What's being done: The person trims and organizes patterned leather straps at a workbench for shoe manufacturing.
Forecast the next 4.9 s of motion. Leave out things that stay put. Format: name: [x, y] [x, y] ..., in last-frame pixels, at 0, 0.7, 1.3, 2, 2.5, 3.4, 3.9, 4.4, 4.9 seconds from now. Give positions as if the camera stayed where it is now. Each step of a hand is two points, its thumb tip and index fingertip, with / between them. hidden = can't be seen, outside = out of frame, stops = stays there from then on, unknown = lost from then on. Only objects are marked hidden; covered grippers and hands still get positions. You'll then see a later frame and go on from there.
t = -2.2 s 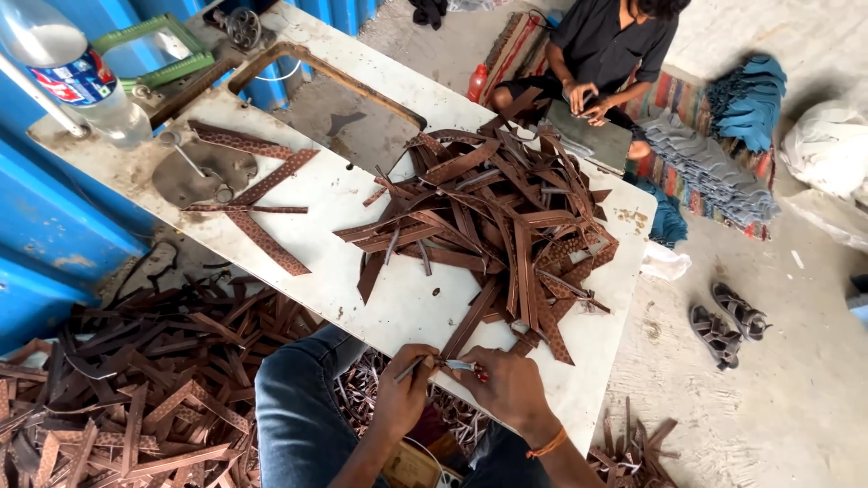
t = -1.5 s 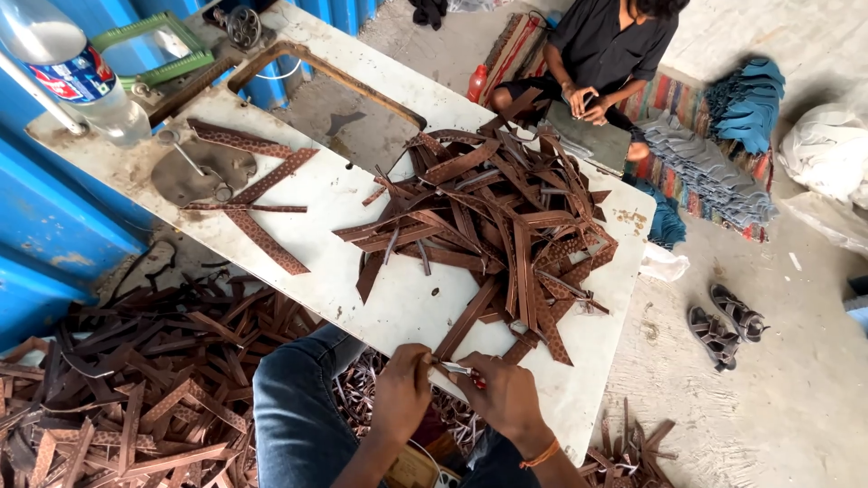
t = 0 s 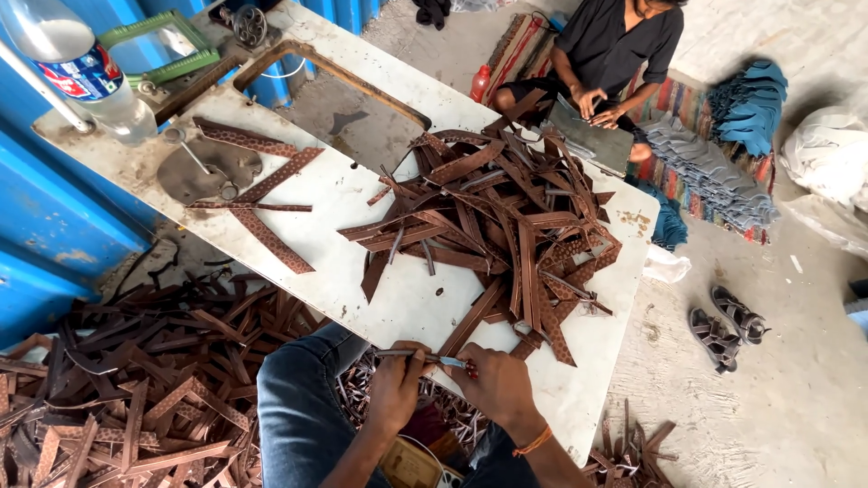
red-handled thread snips: [458, 363] [382, 414] [536, 296] [490, 414] [489, 372] [481, 384] [480, 376] [486, 373] [471, 376]
brown V-shaped leather strap: [453, 346] [346, 368] hidden hidden hidden hidden hidden hidden hidden
brown V-shaped leather strap: hidden hidden [517, 274] [433, 366] [433, 348] [431, 349] [438, 348] [451, 350] [449, 348]
left hand: [420, 352]/[424, 353] [355, 390]/[351, 374] [391, 394]/[394, 396] [428, 358]/[413, 344] [435, 353]/[429, 350] [432, 380]/[434, 360] [444, 361]/[439, 355] [438, 356]/[437, 356] [438, 366]/[437, 355]
right hand: [447, 369]/[463, 360] [370, 415]/[366, 383] [523, 289]/[542, 285] [477, 414]/[474, 402] [484, 373]/[488, 351] [461, 387]/[471, 394] [476, 377]/[478, 357] [471, 372]/[489, 363] [473, 381]/[471, 356]

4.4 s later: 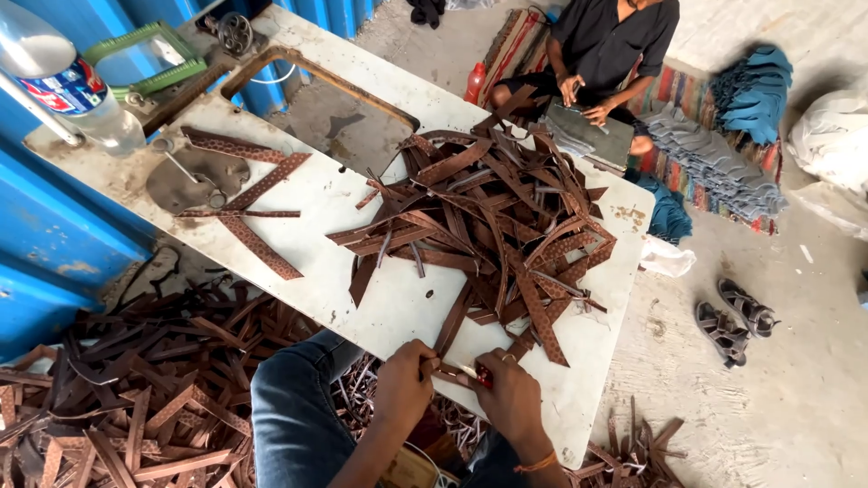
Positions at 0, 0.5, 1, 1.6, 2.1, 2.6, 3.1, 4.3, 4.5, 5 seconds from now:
red-handled thread snips: [476, 375] [460, 379] [454, 376] stops
left hand: [428, 360]/[426, 360] [428, 369]/[427, 358] [430, 373]/[427, 360] [425, 380]/[426, 363] [427, 358]/[425, 358] [427, 361]/[427, 359] [427, 361]/[426, 358] [425, 367]/[427, 359] [423, 365]/[427, 361] [421, 390]/[419, 360]
right hand: [461, 375]/[479, 366] [462, 384]/[460, 359] [455, 384]/[453, 359] [450, 380]/[448, 362] [452, 380]/[452, 359] [449, 378]/[451, 360] [454, 377]/[450, 354] [455, 381]/[450, 362] stops

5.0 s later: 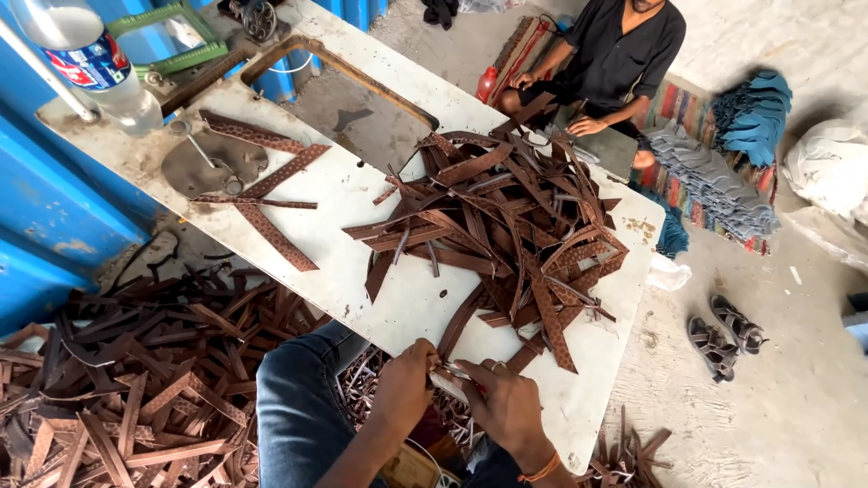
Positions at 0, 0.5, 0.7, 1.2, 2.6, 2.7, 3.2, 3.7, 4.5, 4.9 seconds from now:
left hand: [431, 388]/[431, 358] [421, 364]/[423, 358] [427, 359]/[425, 356] [432, 392]/[431, 361] [421, 354]/[426, 355] [425, 356]/[428, 360] [420, 361]/[420, 356] [412, 352]/[419, 354] stops
right hand: [461, 382]/[460, 362] [458, 379]/[456, 363] [459, 380]/[457, 357] [464, 375]/[458, 357] [455, 379]/[453, 363] [456, 380]/[452, 362] [455, 377]/[452, 356] [450, 376]/[453, 357] stops

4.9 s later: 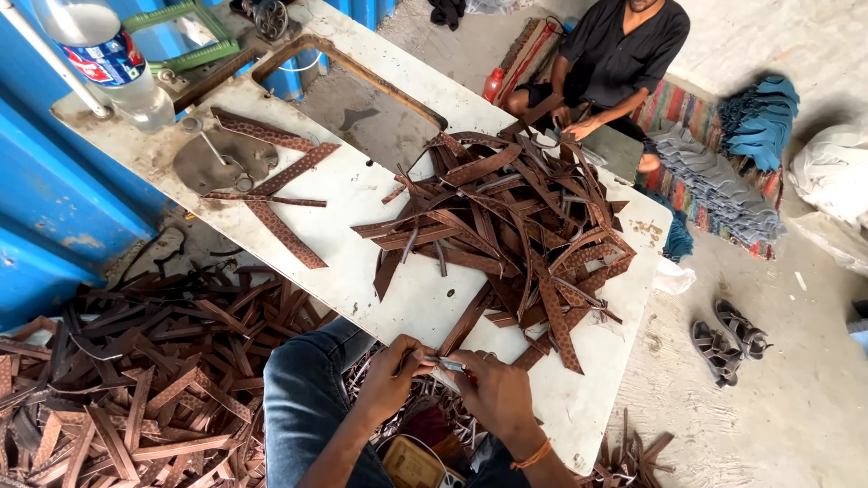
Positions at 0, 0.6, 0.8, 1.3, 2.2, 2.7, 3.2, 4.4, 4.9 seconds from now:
red-handled thread snips: [454, 366] [465, 393] [487, 401] [429, 374] [512, 433] [516, 422] [492, 363] [472, 372] [471, 371]
brown V-shaped leather strap: [446, 350] [443, 365] [465, 372] hidden hidden hidden hidden hidden hidden
left hand: [420, 348]/[424, 355] [408, 363]/[416, 373] [350, 363]/[363, 362] [381, 389]/[377, 375] [434, 355]/[447, 361] [452, 361]/[453, 342] [453, 371]/[444, 350] [441, 352]/[437, 353] [445, 354]/[442, 354]
right hand: [451, 375]/[454, 355] [450, 401]/[464, 379] [480, 406]/[482, 386] [409, 375]/[407, 344] [506, 426]/[503, 400] [514, 421]/[510, 396] [491, 368]/[490, 334] [467, 375]/[475, 355] [468, 378]/[471, 360]

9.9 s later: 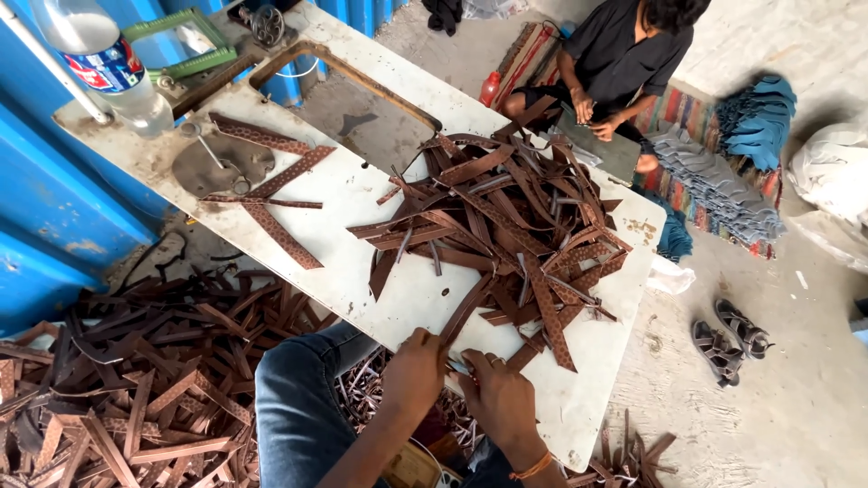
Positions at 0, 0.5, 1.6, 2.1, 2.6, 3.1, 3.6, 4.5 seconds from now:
red-handled thread snips: [460, 367] [453, 364] [452, 359] [457, 381] [470, 329] [521, 378] [541, 414] [494, 387]
brown patterned V-shaped leather strap: [540, 289] [540, 289] [540, 289] [540, 289] [540, 289] [503, 330] [462, 361] [433, 339]
left hand: [445, 353]/[436, 349] [430, 350]/[427, 347] [423, 349]/[423, 348] [339, 353]/[353, 359] [388, 377]/[393, 374] [391, 400]/[406, 401] [441, 367]/[464, 344] [414, 352]/[432, 339]
right hand: [457, 377]/[465, 352] [452, 370]/[457, 356] [451, 365]/[457, 352] [451, 388]/[463, 356] [464, 329]/[455, 306] [499, 373]/[514, 351] [528, 405]/[526, 387] [490, 387]/[492, 360]

